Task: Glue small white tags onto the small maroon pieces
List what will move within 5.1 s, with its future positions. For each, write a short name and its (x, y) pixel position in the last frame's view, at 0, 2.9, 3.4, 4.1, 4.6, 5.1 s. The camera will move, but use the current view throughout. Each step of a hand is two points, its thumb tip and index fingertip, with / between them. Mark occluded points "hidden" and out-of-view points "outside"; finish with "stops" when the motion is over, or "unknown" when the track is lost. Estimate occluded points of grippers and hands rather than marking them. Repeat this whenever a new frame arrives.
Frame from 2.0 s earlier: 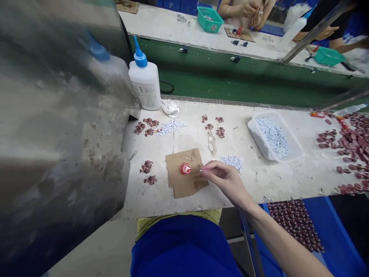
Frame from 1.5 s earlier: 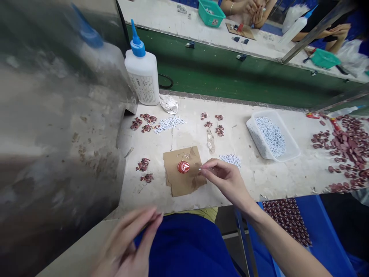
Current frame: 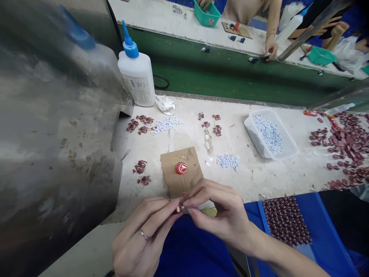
small maroon piece: (179, 208) (223, 121) stops
small maroon piece: hidden (151, 217) (170, 196) (170, 193) (177, 200) (175, 199)
small white tag: hidden hidden (189, 170) (187, 168) (184, 197) hidden
left hand: (174, 214)/(182, 204) (151, 226)/(146, 216) (172, 198)/(171, 194) (172, 196)/(171, 192) (176, 203)/(177, 196) (176, 202)/(176, 195)
right hand: (187, 211)/(184, 213) (218, 163)/(216, 166) (192, 170)/(188, 170) (192, 170)/(187, 171) (190, 203)/(187, 202) (187, 201)/(179, 200)

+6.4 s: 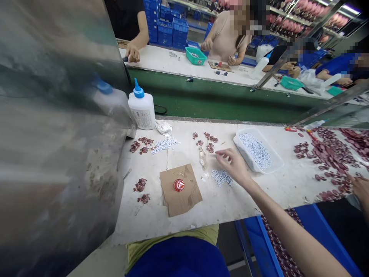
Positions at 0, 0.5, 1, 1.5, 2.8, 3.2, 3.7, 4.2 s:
small maroon piece: hidden hidden (143, 229) (165, 207) (166, 207) (168, 208) (179, 214) (179, 216)
small white tag: hidden hidden hidden (199, 180) (184, 185) (184, 185) (183, 209) hidden
right hand: (217, 156)/(215, 154) (215, 178)/(213, 179) (215, 177)/(214, 179) (202, 181)/(201, 183) (188, 186)/(185, 187) (189, 188)/(186, 188) (187, 215)/(184, 212) (192, 221)/(182, 216)

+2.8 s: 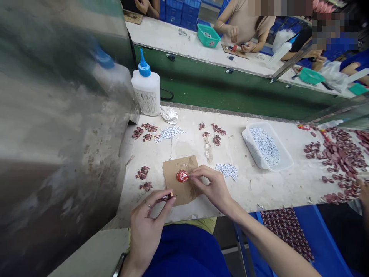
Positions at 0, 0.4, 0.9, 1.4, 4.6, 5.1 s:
small maroon piece: (168, 197) (171, 198) (182, 206) (183, 210) (208, 124) (208, 124)
small white tag: (187, 176) (188, 176) (188, 201) hidden hidden hidden
left hand: (172, 198)/(171, 193) (173, 202)/(172, 195) (179, 209)/(181, 202) (181, 213)/(183, 208) (162, 234)/(159, 218) (177, 211)/(176, 200)
right hand: (192, 177)/(189, 178) (193, 179)/(190, 179) (192, 207)/(189, 204) (198, 214)/(187, 209) (215, 176)/(214, 177) (200, 177)/(199, 178)

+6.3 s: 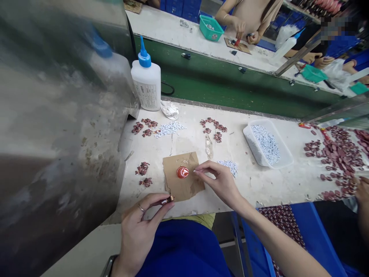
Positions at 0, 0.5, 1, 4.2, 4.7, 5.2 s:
right hand: (197, 172)/(196, 171) (192, 174)/(189, 174) (194, 174)/(190, 175) (220, 174)/(216, 175) (216, 175)/(210, 173) (211, 172)/(209, 175)

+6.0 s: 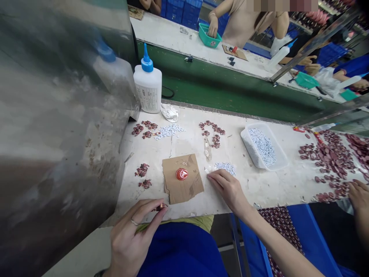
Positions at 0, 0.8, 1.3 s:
small maroon piece: (160, 207) (163, 198) (166, 199)
left hand: (162, 209)/(163, 204) (164, 203)/(165, 196) (167, 202)/(168, 195)
right hand: (212, 179)/(207, 178) (194, 174)/(188, 175) (193, 175)/(187, 176)

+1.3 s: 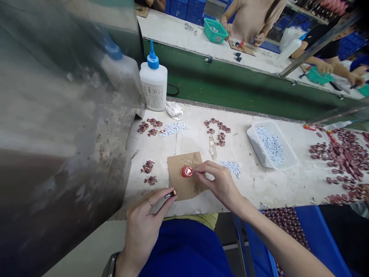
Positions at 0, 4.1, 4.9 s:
left hand: (172, 198)/(174, 191) (145, 228)/(141, 219) (171, 192)/(170, 187)
right hand: (198, 172)/(192, 173) (201, 171)/(199, 169) (198, 172)/(192, 172)

